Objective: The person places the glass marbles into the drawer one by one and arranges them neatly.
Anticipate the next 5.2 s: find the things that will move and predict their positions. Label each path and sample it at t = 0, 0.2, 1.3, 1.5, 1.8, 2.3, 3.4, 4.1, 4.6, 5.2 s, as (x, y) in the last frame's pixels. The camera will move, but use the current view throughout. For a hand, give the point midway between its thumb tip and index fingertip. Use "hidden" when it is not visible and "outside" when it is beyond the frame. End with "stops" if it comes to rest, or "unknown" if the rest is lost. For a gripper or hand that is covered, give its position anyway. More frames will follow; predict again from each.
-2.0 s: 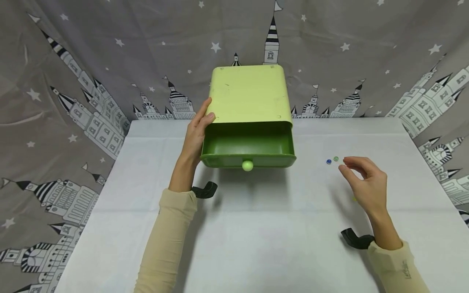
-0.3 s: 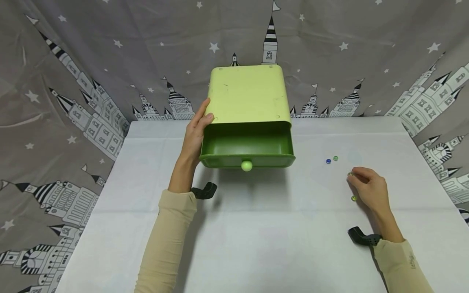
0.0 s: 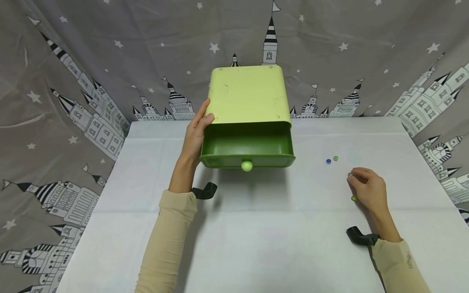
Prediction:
clear yellowish glass marble: (350, 174) (349, 174) (349, 174) (349, 174) (351, 172) (353, 171) (351, 166) (332, 158) (314, 156) (298, 143)
right hand: (342, 174) (342, 174) (340, 173) (340, 172) (342, 172) (344, 171) (341, 167) (323, 159) (306, 158) (289, 146)

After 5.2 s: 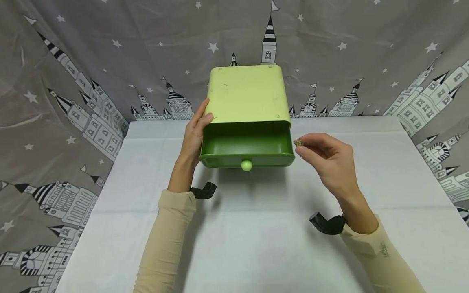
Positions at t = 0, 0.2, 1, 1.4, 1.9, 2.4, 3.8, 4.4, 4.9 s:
clear yellowish glass marble: (298, 142) (289, 139) (277, 133) hidden hidden hidden hidden hidden hidden
right hand: (289, 146) (281, 142) (267, 137) (266, 137) (272, 139) (279, 141) (316, 153) stops

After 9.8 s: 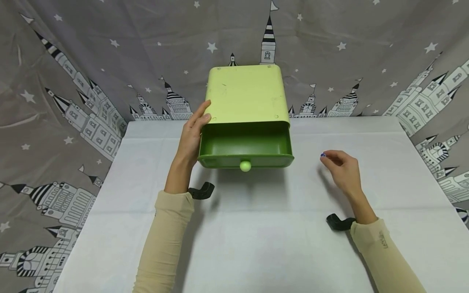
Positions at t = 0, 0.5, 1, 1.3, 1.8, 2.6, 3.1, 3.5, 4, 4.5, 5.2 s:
blue glass marble: (323, 155) (320, 151) (312, 149) (304, 148) (291, 141) hidden hidden hidden hidden hidden hidden
right hand: (313, 155) (311, 152) (303, 150) (294, 150) (282, 144) (269, 137) (269, 138) (269, 140) (282, 145) (301, 157) (325, 175)

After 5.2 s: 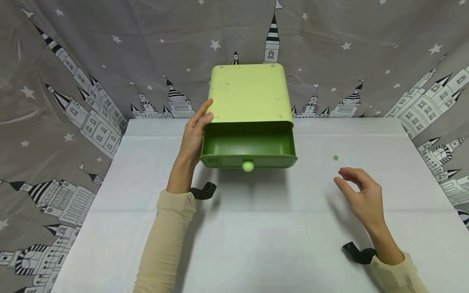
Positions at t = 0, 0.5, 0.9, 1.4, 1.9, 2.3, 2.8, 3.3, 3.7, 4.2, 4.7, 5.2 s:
yellow-green glass marble: (355, 199) (355, 199) (355, 199) (355, 198) (354, 198) (355, 199) (355, 198) (355, 198) (356, 198) (356, 197) (358, 194) (364, 189)
right hand: (328, 175) (344, 184) (349, 190) (346, 194) (345, 196) (345, 197) (345, 198) (345, 198) (345, 197) (346, 196) (347, 194) (352, 188)

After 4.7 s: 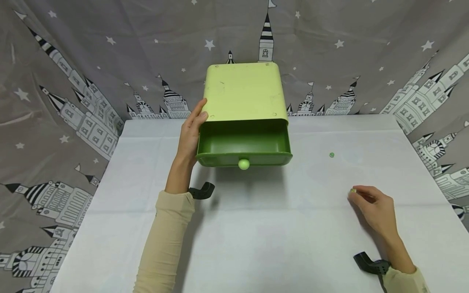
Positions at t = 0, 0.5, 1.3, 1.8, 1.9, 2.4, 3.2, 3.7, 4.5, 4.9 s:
yellow-green glass marble: (353, 190) (358, 186) (362, 176) (346, 168) (341, 166) (317, 153) (283, 137) (276, 149) hidden hidden
right hand: (343, 191) (347, 185) (350, 175) (335, 169) (330, 168) (307, 155) (274, 139) (270, 136) (279, 137) (286, 139)

